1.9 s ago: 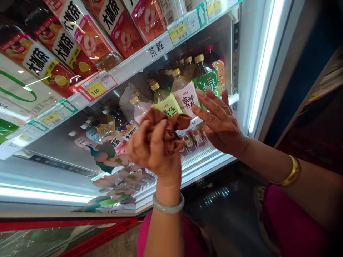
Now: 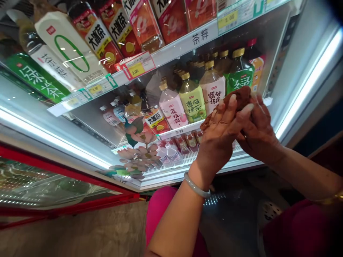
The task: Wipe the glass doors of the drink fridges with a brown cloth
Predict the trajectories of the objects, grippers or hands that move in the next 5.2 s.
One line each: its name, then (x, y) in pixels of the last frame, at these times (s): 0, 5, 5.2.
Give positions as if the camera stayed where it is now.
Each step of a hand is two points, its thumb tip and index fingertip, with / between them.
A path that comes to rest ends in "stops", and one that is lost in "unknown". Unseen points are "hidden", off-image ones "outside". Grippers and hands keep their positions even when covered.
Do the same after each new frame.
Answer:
brown cloth: (238, 106) hidden (186, 94)
left hand: (233, 133)/(228, 122) (184, 141)/(174, 121) (171, 122)/(160, 97)

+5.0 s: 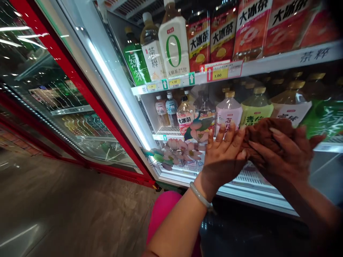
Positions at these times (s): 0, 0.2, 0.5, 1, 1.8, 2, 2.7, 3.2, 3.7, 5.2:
brown cloth: hidden (291, 109) (249, 119) (236, 91) (280, 17) (230, 10) (231, 29) (193, 36) (185, 48) (130, 45)
left hand: (241, 152)/(241, 130) (243, 130)/(246, 104) (217, 125)/(224, 99) (205, 105)/(206, 70) (208, 71)/(209, 10) (195, 56)/outside (179, 62)/(174, 15) (155, 51)/outside (154, 60)/(141, 13) (113, 58)/(105, 29)

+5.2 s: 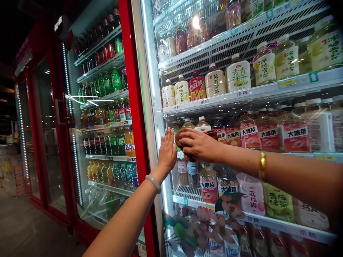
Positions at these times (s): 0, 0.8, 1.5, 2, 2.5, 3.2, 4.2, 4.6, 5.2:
brown cloth: (189, 141) (204, 113) (248, 99) (261, 86) (278, 92) outside outside (337, 73) outside
left hand: (176, 143)/(174, 130) (192, 113)/(192, 101) (230, 98)/(230, 85) (243, 96)/(238, 79) (253, 99)/(248, 81) (266, 109)/(264, 88) (270, 110)/(265, 89) (271, 110)/(269, 89) (304, 100)/(313, 75)
right hand: (183, 153)/(181, 150) (200, 126)/(193, 121) (238, 110)/(232, 104) (252, 99)/(246, 91) (266, 106)/(263, 97) (313, 99)/(314, 89) (322, 101)/(327, 90) (306, 91)/(309, 80) (329, 102)/(331, 91)

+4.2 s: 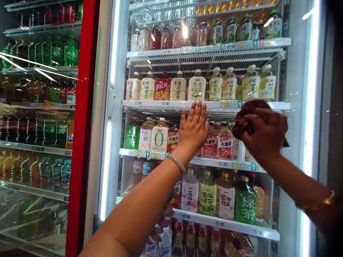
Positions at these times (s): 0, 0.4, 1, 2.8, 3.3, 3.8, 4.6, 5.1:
brown cloth: (255, 120) (244, 104) (251, 123) (310, 91) (315, 86) (290, 78) (253, 66) (240, 65)
left hand: (206, 122)/(205, 104) (206, 123)/(207, 105) (226, 119)/(233, 101) (242, 120)/(249, 102) (255, 95)/(261, 77) (246, 85)/(248, 66) (219, 78)/(224, 62) (201, 80)/(207, 64)
right hand: (236, 123)/(240, 115) (229, 113)/(231, 105) (239, 124)/(242, 116) (285, 95)/(288, 86) (295, 94)/(298, 86) unknown

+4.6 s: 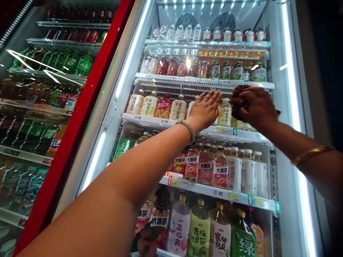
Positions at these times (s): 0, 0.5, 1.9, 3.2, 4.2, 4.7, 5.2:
brown cloth: (247, 102) (236, 100) (196, 100) (127, 136) (141, 175) (165, 194) (185, 210)
left hand: (217, 108)/(222, 95) (202, 107)/(207, 94) (155, 112)/(161, 99) (110, 130)/(117, 119) (115, 173)/(119, 155) (136, 195)/(137, 175) (154, 202)/(150, 182)
right hand: (236, 109)/(235, 102) (224, 106)/(225, 100) (182, 100)/(186, 93) (117, 140)/(113, 135) (126, 182)/(124, 176) (152, 203)/(148, 196) (175, 217)/(170, 205)

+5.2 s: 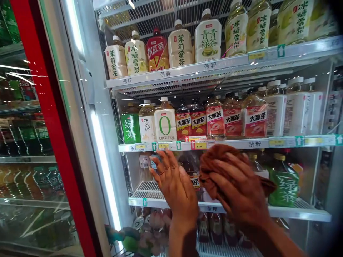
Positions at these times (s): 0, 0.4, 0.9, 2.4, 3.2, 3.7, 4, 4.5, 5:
brown cloth: (225, 170) (237, 177) (271, 178) (312, 180) hidden hidden outside outside outside
left hand: (183, 170)/(171, 151) (206, 176)/(204, 154) (228, 181)/(231, 157) (261, 189)/(268, 164) (264, 191)/(278, 165) (263, 189)/(286, 169) (271, 196)/(284, 169) (276, 211)/(281, 183) (294, 229)/(299, 201)
right hand: (213, 179)/(205, 170) (228, 186)/(222, 177) (254, 183)/(253, 175) (290, 185)/(289, 180) unknown

